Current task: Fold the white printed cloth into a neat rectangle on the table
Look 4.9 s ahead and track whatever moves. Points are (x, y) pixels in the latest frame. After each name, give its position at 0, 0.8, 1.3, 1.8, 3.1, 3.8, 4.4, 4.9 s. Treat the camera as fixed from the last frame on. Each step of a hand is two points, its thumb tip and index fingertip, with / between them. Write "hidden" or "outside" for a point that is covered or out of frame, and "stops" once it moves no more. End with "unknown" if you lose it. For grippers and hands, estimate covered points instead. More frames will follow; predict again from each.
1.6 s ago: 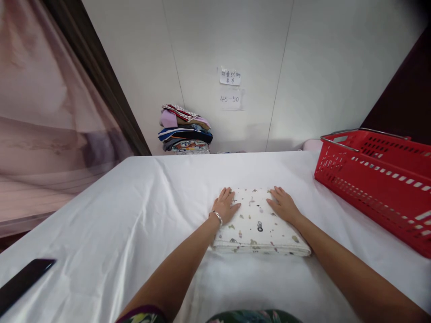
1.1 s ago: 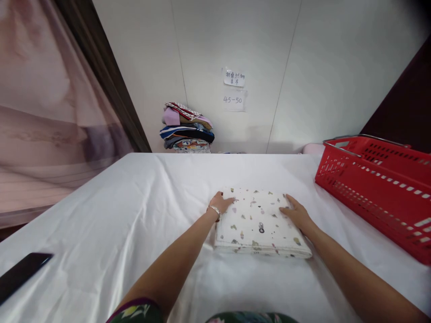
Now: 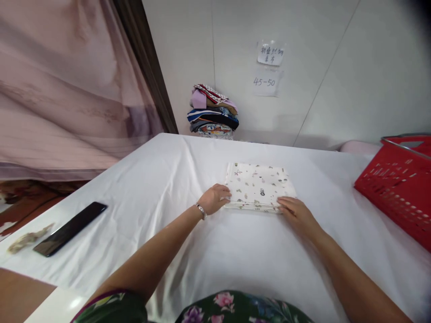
white printed cloth: (260, 187) (259, 188) (259, 188) (259, 188) (259, 188) (260, 190) (270, 196) (269, 196)
left hand: (229, 200)/(233, 198) (230, 205)/(228, 205) (246, 202)/(242, 188) (245, 203)/(242, 189) (246, 178)/(238, 168) (237, 183)/(226, 181) (247, 184)/(240, 171) (245, 181)/(241, 173)
right hand: (281, 208)/(276, 202) (285, 211)/(280, 202) (286, 213)/(280, 205) (266, 191)/(266, 182) (270, 179)/(271, 173) (288, 193)/(292, 182) (269, 199)/(268, 186) (275, 198)/(273, 186)

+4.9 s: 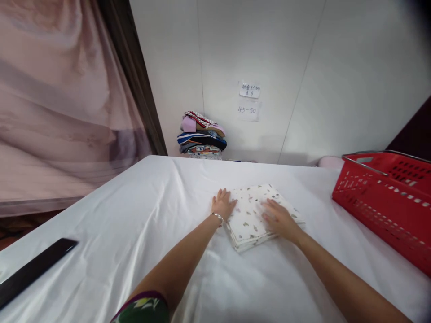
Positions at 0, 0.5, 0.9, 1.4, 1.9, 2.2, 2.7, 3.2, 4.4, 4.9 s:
white printed cloth: (259, 214) (258, 214) (258, 214) (258, 158) (249, 224) stops
left hand: (235, 200)/(231, 192) (230, 195)/(224, 196) (234, 193)/(230, 194) (225, 163)/(220, 151) (209, 249)/(224, 246) (208, 258)/(227, 245) (225, 202)/(227, 198) (225, 198)/(226, 197) (226, 194)/(224, 197) (230, 196)/(229, 198)
right hand: (265, 215)/(262, 204) (273, 195)/(279, 187) (270, 187)/(273, 183) (286, 160)/(288, 149) (288, 242)/(281, 232) (293, 229)/(282, 225) (270, 212)/(261, 210) (262, 194)/(260, 196) (257, 192)/(258, 197) (252, 194)/(254, 197)

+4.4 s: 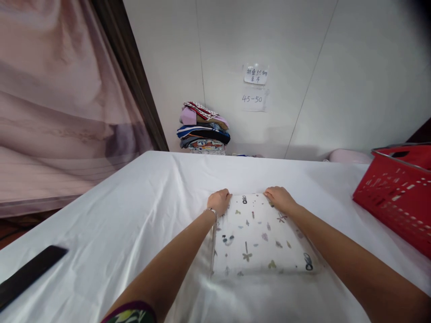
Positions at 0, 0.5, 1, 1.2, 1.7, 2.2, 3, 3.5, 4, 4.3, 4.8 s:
white printed cloth: (258, 233) (258, 235) (258, 235) (256, 234) (256, 234) (256, 234) (257, 230) (270, 239) stops
left hand: (230, 195)/(229, 198) (236, 197)/(233, 199) (248, 207)/(247, 196) (247, 210)/(245, 197) (224, 205)/(222, 194) unknown
right hand: (266, 192)/(266, 198) (260, 195)/(262, 198) (260, 193)/(262, 199) (256, 196)/(253, 194) (252, 203)/(248, 195) (260, 202)/(261, 192) (288, 226)/(290, 210) (308, 217)/(303, 206) (264, 241)/(259, 219) (258, 208)/(259, 196) (271, 191)/(269, 188)

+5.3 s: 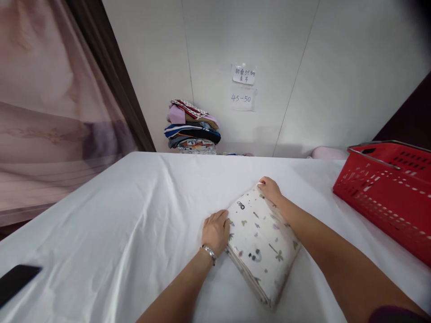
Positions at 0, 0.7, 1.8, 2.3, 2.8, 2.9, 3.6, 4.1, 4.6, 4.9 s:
left hand: (228, 221)/(230, 212) (227, 220)/(229, 213) (228, 221)/(230, 213) (228, 220)/(230, 212) (234, 224)/(236, 215) (234, 224)/(236, 215) (233, 224)/(235, 214) (233, 224)/(236, 215) (230, 219)/(232, 212) (220, 216)/(221, 208)
right hand: (260, 184)/(259, 183) (255, 190)/(252, 192) (249, 194)/(245, 198) (239, 202)/(235, 203) (251, 191)/(250, 184) (251, 192)/(250, 187) (253, 198)/(252, 190) (245, 240)/(237, 223) (296, 246)/(292, 229) (301, 230)/(305, 216)

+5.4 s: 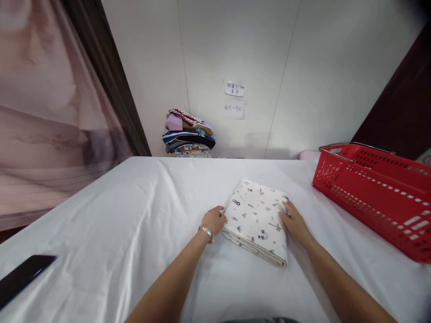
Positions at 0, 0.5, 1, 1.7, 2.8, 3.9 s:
left hand: (222, 217)/(224, 209) (228, 209)/(226, 207) (236, 203)/(231, 205) (235, 201)/(230, 205) (233, 201)/(230, 204) (239, 189)/(237, 193)
right hand: (281, 212)/(281, 203) (256, 254)/(246, 238) (259, 258)/(248, 239) stops

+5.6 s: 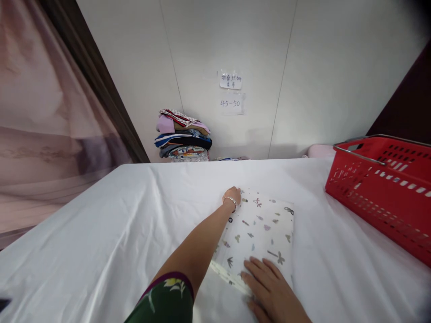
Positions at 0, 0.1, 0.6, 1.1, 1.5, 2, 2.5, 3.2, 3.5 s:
white printed cloth: (256, 235) (256, 235) (256, 235) (258, 236) (258, 236) (258, 236) (262, 238) (264, 247) (261, 246)
left hand: (240, 196)/(239, 193) (240, 195)/(239, 193) (249, 190)/(244, 184) (255, 196)/(247, 188) (251, 223)/(245, 205) (235, 231)/(232, 213) (233, 256)/(228, 237) (229, 267)/(227, 248) (229, 279)/(229, 259)
right hand: (253, 301)/(241, 276) (253, 301)/(241, 277) (253, 301)/(241, 277) (255, 303)/(241, 276) (256, 300)/(241, 276) (257, 302)/(242, 276) (298, 290)/(275, 275) (262, 315)/(248, 291) (238, 300)/(232, 293)

